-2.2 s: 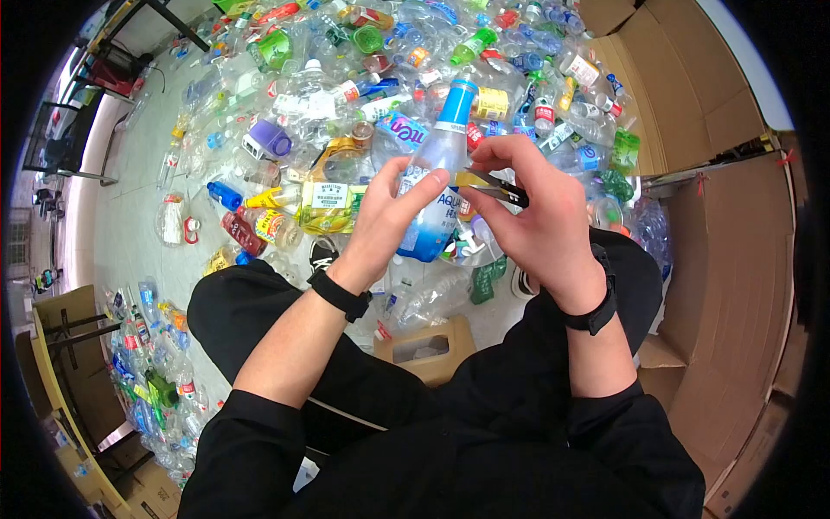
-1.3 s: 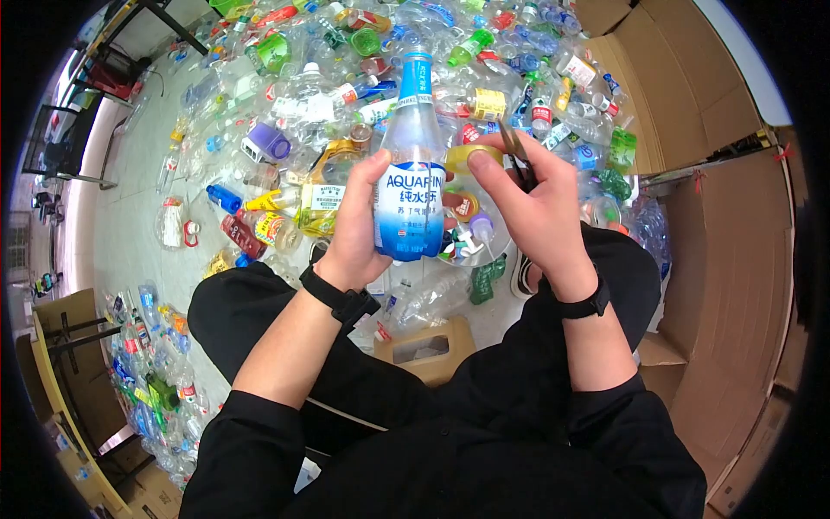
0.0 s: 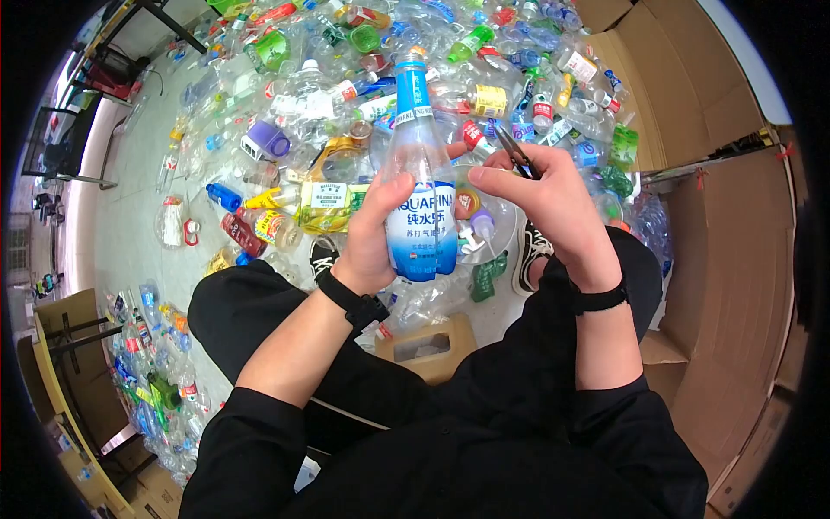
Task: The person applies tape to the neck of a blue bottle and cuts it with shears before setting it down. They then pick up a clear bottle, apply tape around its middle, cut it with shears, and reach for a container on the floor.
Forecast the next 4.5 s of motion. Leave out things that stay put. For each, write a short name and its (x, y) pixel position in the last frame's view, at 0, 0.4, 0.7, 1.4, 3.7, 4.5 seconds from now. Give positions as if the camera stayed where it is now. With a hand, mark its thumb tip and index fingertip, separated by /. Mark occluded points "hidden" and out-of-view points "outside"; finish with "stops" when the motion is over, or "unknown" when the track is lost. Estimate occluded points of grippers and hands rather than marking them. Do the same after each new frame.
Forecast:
blue-labelled Aquafina bottle: (419, 179) (416, 179) (388, 166) (405, 170) (497, 73) hidden
yellowish tape roll: (477, 176) (483, 177) (446, 146) (464, 163) (390, 154) (424, 167)
small black shears: (516, 153) (508, 155) (509, 173) (452, 175) hidden (481, 149)
left hand: (404, 173)/(445, 143) (386, 172)/(454, 175) (351, 153)/(422, 153) (386, 158)/(433, 138) (380, 170)/(374, 140) (410, 180)/(418, 154)
right hand: (479, 177)/(497, 185) (463, 180)/(483, 185) (508, 142)/(488, 183) (464, 172)/(464, 219) (569, 105)/(544, 112) (442, 154)/(436, 145)

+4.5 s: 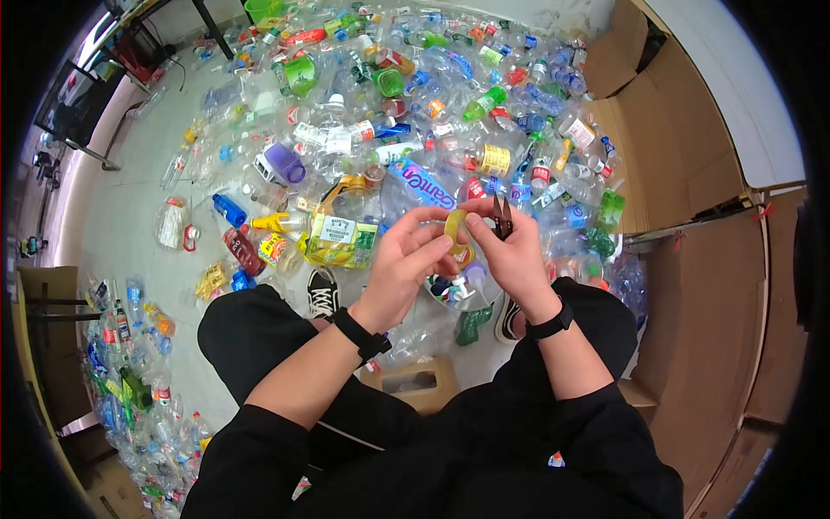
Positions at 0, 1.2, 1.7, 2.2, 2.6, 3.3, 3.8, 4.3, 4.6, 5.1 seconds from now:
yellowish tape roll: (455, 227) (452, 239) (447, 234) (442, 229) (438, 226) (423, 216) (414, 210) stops
small black shears: (502, 218) (548, 271) (533, 250) (513, 225) (470, 212) (429, 223) (405, 230) (407, 233) (408, 232) (414, 247)
left hand: (447, 238)/(452, 216) (439, 232)/(447, 213) (397, 231)/(426, 216) (394, 220)/(410, 208) (438, 222)/(437, 202) (409, 210)/(402, 191) (410, 209)/(405, 191) (412, 209)/(407, 191) (412, 209)/(409, 191) (416, 213)/(412, 196)
right hand: (471, 218)/(465, 209) (561, 205)/(543, 226) (570, 263)/(544, 273) (527, 261)/(511, 245) (465, 203)/(457, 215) (451, 312)/(433, 279) (513, 442)/(471, 429) (521, 422)/(485, 416) (543, 395)/(510, 395) (467, 258)/(465, 246)

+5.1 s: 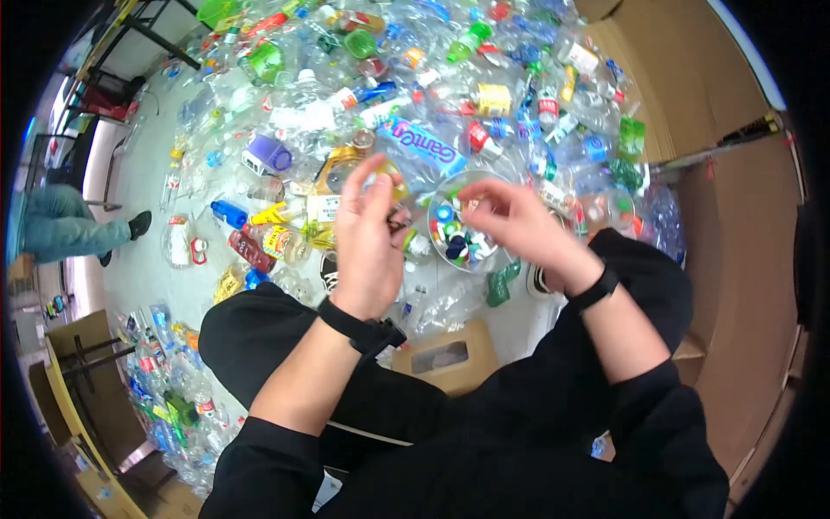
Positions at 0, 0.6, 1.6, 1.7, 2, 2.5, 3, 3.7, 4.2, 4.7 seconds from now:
yellowish tape roll: (386, 179) (440, 195) (463, 187) (464, 186) (462, 179) (479, 191) (499, 197) hidden hidden hidden
small black shears: (396, 218) (420, 230) (435, 203) (436, 201) (431, 192) (449, 193) (472, 193) hidden hidden hidden
left hand: (388, 177)/(383, 158) (432, 193)/(420, 170) (455, 184)/(458, 161) (456, 182)/(458, 159) (455, 175)/(454, 153) (475, 188)/(479, 165) (494, 191)/(502, 173) (431, 195)/(432, 190) (404, 210)/(403, 206) (398, 213)/(398, 209)
right hand: (468, 218)/(464, 203) (427, 255)/(437, 216) unknown

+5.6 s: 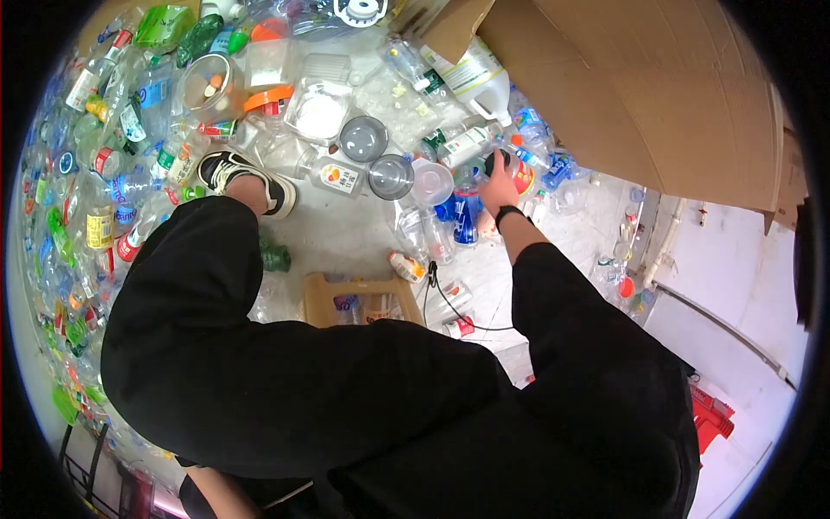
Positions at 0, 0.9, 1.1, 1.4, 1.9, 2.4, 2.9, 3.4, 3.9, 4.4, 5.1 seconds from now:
yellowish tape roll: hidden hidden hidden hidden hidden (117, 404) (116, 428) (117, 450) (119, 471) (124, 471) hidden
small black shears: hidden hidden hidden (144, 421) (147, 431) (141, 441) (147, 464) (155, 486) (151, 483) (155, 484) (160, 494)
small clear Ganten bottle with colorful label: (529, 127) (529, 127) (529, 127) (529, 127) (528, 119) (494, 58) hidden hidden hidden hidden (114, 485)
left hand: (167, 397)/(169, 381) (158, 398)/(160, 381) (151, 400)/(150, 381) (135, 398)/(119, 379) (135, 413)/(121, 393) (119, 428)/(100, 409) (128, 500)/(117, 487) (125, 483)/(119, 475) (119, 479)/(117, 469) (122, 483)/(117, 466) (130, 501)/(125, 470)
right hand: (488, 180)/(500, 151) (475, 165)/(491, 159) (485, 181)/(494, 174) (517, 155)/(542, 150) (514, 131)/(530, 131) (546, 135)/(472, 107) unknown

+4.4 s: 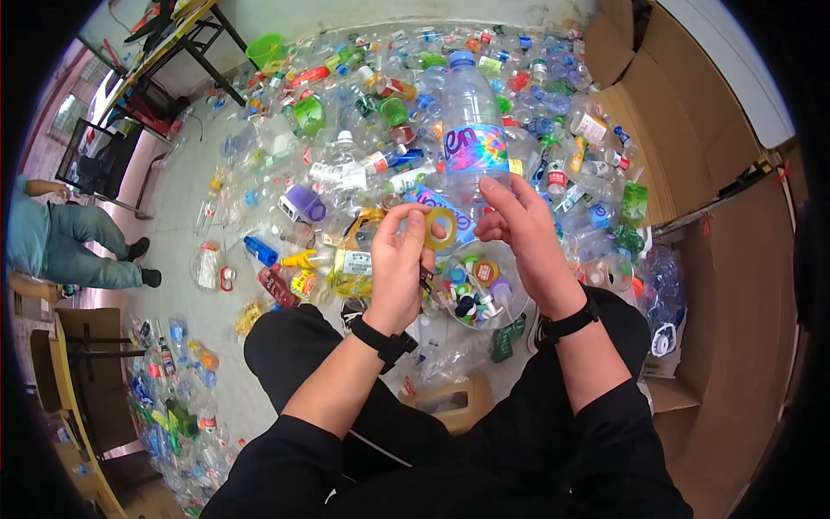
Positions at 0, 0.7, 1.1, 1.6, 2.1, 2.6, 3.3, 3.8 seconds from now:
small black shears: (427, 280) (426, 290) (408, 281) (415, 280) (489, 246) (493, 233) (491, 240) (471, 225)
small clear Ganten bottle with colorful label: (472, 132) (404, 184) (368, 185) (374, 193) (410, 193) (415, 187) stops
left hand: (419, 211)/(428, 209) (404, 216)/(429, 225) (373, 200)/(396, 224) (375, 201)/(412, 217) (413, 208)/(444, 215) (423, 209)/(441, 202) (430, 215)/(434, 201) (440, 221)/(435, 203)
right hand: (490, 180)/(481, 185) (447, 239)/(453, 205) (464, 248)/(458, 232) (414, 316)/(420, 271) (481, 241)/(465, 243) (491, 234)/(500, 235) (485, 245)/(494, 237) (480, 236)/(485, 249)

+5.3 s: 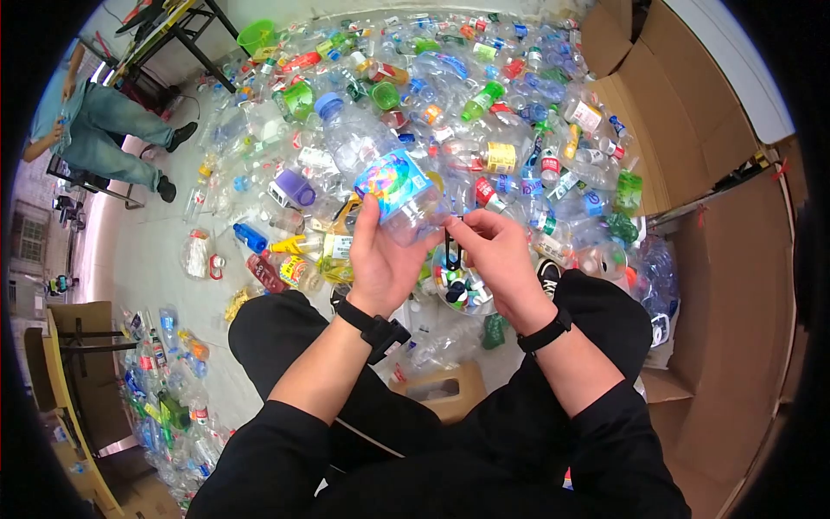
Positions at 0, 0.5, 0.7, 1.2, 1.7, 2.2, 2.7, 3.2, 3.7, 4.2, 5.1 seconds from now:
yellowish tape roll: hidden (435, 190) (434, 189) (428, 191) (470, 217) (469, 205) (475, 217) (462, 210) (508, 164) (491, 198) (493, 216)
small black shears: (453, 244) (446, 232) (440, 233) (414, 242) hidden hidden hidden hidden hidden hidden hidden
small clear Ganten bottle with colorful label: (379, 170) (381, 170) (379, 168) (374, 170) (418, 181) (407, 177) (431, 187) (402, 177) (416, 172) (441, 184) (457, 193)
left hand: (359, 193)/(416, 179) (351, 191)/(415, 174) (355, 192)/(411, 175) (342, 189)/(411, 176) (367, 199)/(449, 188) (355, 199)/(442, 183) (399, 216)/(459, 198) (352, 201)/(433, 184) (386, 190)/(436, 185) (440, 204)/(452, 201) (458, 225)/(459, 217)
right hand: (451, 223)/(452, 232) (449, 220)/(450, 232) (451, 220)/(452, 236) (491, 188)/(471, 219) (474, 214)/(467, 193) (489, 196)/(481, 183) (488, 195)/(486, 199) (496, 179)/(478, 190) (513, 162)/(510, 148) (493, 207)/(487, 182) (488, 221)/(485, 198)

